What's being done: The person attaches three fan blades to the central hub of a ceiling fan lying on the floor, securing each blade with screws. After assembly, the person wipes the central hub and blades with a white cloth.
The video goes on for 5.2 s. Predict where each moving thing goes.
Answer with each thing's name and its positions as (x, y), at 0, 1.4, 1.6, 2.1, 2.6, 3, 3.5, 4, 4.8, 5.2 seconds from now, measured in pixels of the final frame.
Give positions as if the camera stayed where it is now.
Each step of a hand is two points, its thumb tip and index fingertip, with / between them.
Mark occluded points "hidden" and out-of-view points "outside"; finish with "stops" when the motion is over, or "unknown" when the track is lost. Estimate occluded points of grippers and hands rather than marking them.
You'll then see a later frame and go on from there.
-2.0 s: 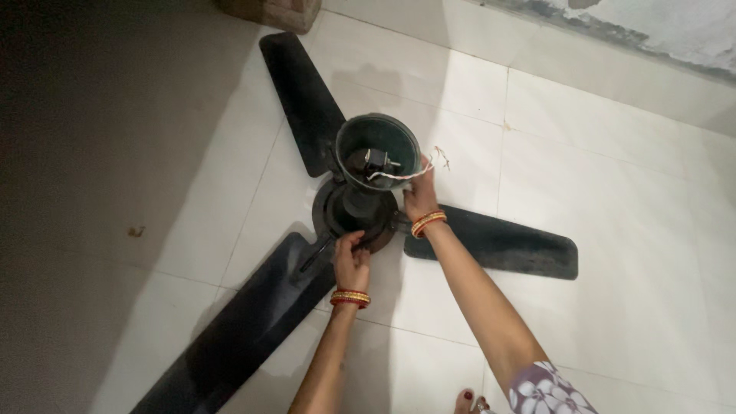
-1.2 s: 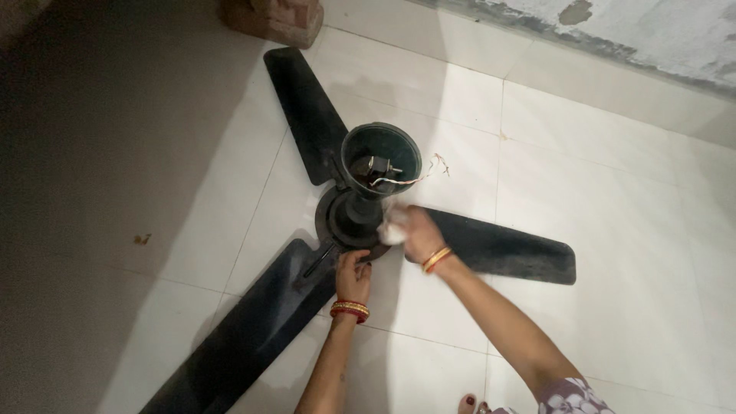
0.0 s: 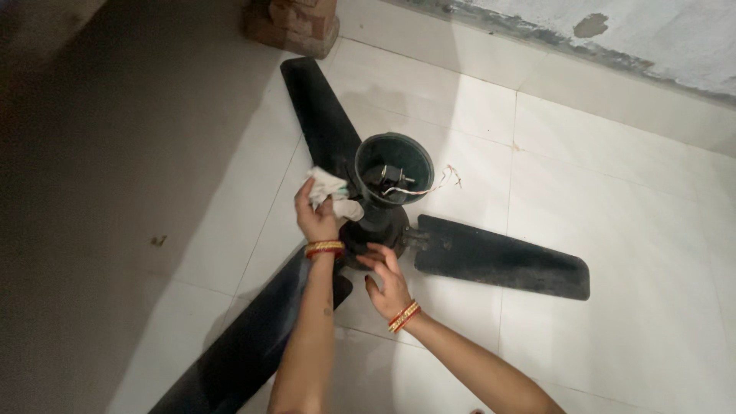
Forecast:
white cloth: (331, 192) (365, 257) (370, 269) (368, 220) (370, 232) (376, 249) (379, 262) (348, 259) (398, 244) (393, 270)
left hand: (329, 201)/(313, 183) (359, 273)/(365, 259) (374, 290)/(383, 276) (345, 241)/(342, 225) (356, 248)/(355, 240) (368, 264)/(365, 254) (378, 283)/(371, 267) (333, 271)/(330, 257) (380, 294)/(373, 270) (377, 289)/(378, 282)
right hand: (369, 280)/(359, 258) (377, 292)/(380, 258) (384, 300)/(377, 263) (400, 231)/(392, 219) (390, 249)/(398, 226) (382, 271)/(387, 242) (386, 284)/(382, 255) (377, 270)/(364, 259) (412, 252)/(406, 236) (417, 256)/(404, 261)

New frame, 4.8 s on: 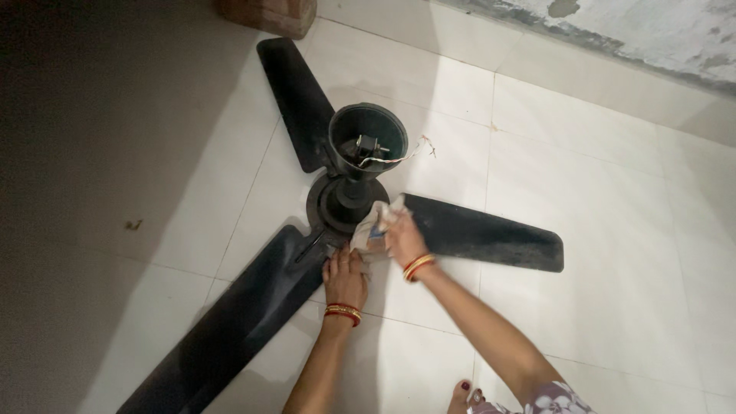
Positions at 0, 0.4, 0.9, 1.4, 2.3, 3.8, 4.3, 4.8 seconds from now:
white cloth: (378, 224) (373, 250) (379, 231) (365, 239) (411, 212) (375, 232) (342, 241) (309, 241)
left hand: (361, 274)/(354, 250) (359, 269)/(359, 263) (361, 274)/(358, 254) (363, 255)/(369, 252) (359, 259)/(358, 249) (372, 289)/(361, 256) (369, 279)/(358, 256) (345, 272)/(312, 253)
right hand: (392, 232)/(386, 216) (397, 236)/(384, 241) (390, 242)/(387, 222) (379, 258)/(361, 235) (409, 228)/(410, 226) (393, 237)/(384, 223) (358, 261)/(345, 245) (326, 267)/(309, 247)

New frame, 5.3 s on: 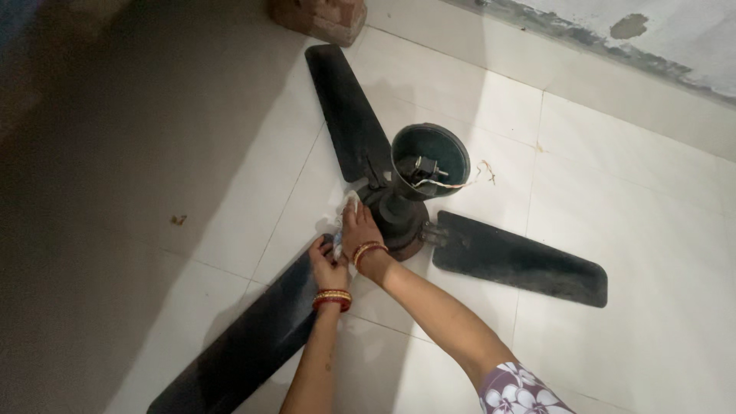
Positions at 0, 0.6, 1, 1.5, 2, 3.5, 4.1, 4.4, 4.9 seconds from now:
white cloth: (346, 214) (355, 189) (359, 230) (408, 256) (437, 217) (430, 205) (410, 248) (396, 274) (395, 275)
left hand: (344, 254)/(322, 236) (356, 254)/(339, 234) (375, 263)/(360, 247) (406, 285)/(407, 274) (416, 267)/(417, 250) (405, 270)/(404, 259) (391, 268)/(389, 259) (387, 265)/(382, 258) (385, 268)/(381, 260)
right hand: (348, 233)/(350, 204) (350, 212)/(353, 190) (372, 258)/(362, 235) (425, 267)/(415, 258) (447, 221)/(452, 200) (441, 218)/(428, 201) (430, 270)/(414, 266) (404, 293)/(398, 285) (436, 220)/(433, 216)

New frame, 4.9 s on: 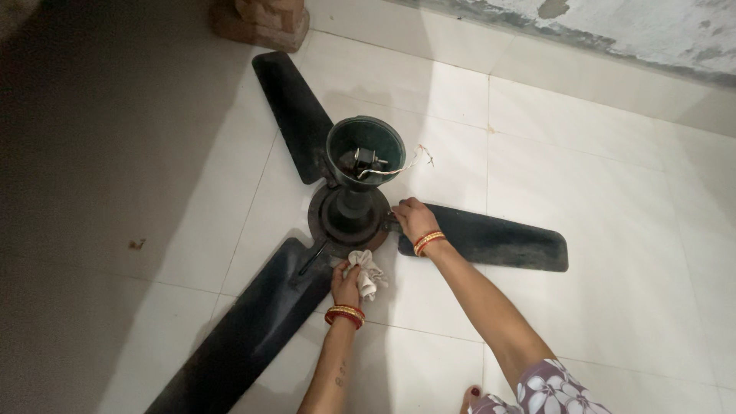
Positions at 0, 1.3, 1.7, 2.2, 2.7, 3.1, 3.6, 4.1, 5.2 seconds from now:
white cloth: (367, 273) (367, 274) (368, 274) (370, 274) (368, 274) (369, 274) (366, 263) (344, 245) (352, 257)
left hand: (356, 267)/(352, 260) (358, 268)/(353, 261) (358, 267)/(354, 260) (360, 268)/(356, 262) (358, 269)/(355, 262) (358, 267)/(353, 260) (354, 266)/(355, 256) (342, 268)/(336, 259) (345, 274)/(341, 265)
right hand: (398, 214)/(396, 210) (395, 218)/(393, 212) (393, 227)/(392, 221) (388, 231)/(395, 226) (388, 230)/(391, 223) (390, 231)/(399, 230) (372, 265)/(365, 248) (354, 269)/(342, 253) (369, 279)/(347, 260)

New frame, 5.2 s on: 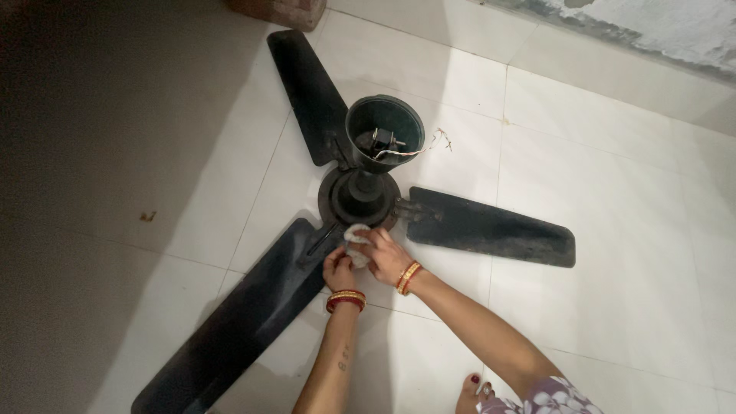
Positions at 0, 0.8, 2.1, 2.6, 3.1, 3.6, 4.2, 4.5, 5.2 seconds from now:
white cloth: (357, 241) (321, 205) (341, 225) (350, 230) (318, 211) (393, 230) (393, 203) (393, 192) (407, 218)
left hand: (348, 259)/(344, 250) (329, 254)/(323, 244) (338, 251)/(332, 243) (336, 253)/(326, 241) (326, 248)/(316, 235) (340, 249)/(327, 234) (377, 263)/(379, 242) (379, 268)/(380, 242) (381, 269)/(381, 243)
right hand: (373, 264)/(352, 244) (321, 230)/(315, 218) (356, 252)/(342, 229) (365, 256)/(358, 227) (337, 232)/(320, 214) (408, 243)/(397, 228) (385, 186)/(387, 183) (401, 187)/(397, 183) (412, 243)/(409, 239)

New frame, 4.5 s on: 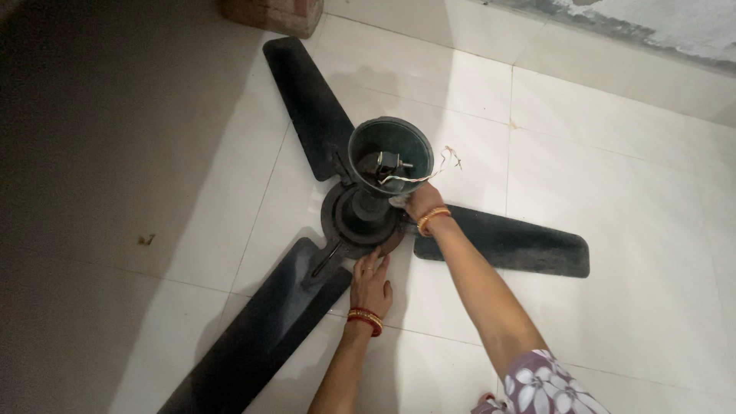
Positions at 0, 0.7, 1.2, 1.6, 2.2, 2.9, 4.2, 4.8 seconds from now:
white cloth: (398, 201) (413, 231) (433, 215) (411, 252) (333, 239) (384, 248) (340, 238) (393, 249)
left hand: (385, 284)/(385, 257) (386, 284)/(386, 257) (385, 285)/(384, 256) (386, 286)/(385, 256) (336, 273)/(325, 249) (386, 280)/(383, 258) (357, 275)/(336, 254) (387, 289)/(388, 267)
right hand: (405, 196)/(401, 192) (418, 258)/(415, 254) (439, 230)/(430, 210) (416, 278)/(405, 262) (348, 271)/(331, 262) (401, 276)/(392, 270) (350, 275)/(340, 255) (410, 272)/(397, 263)

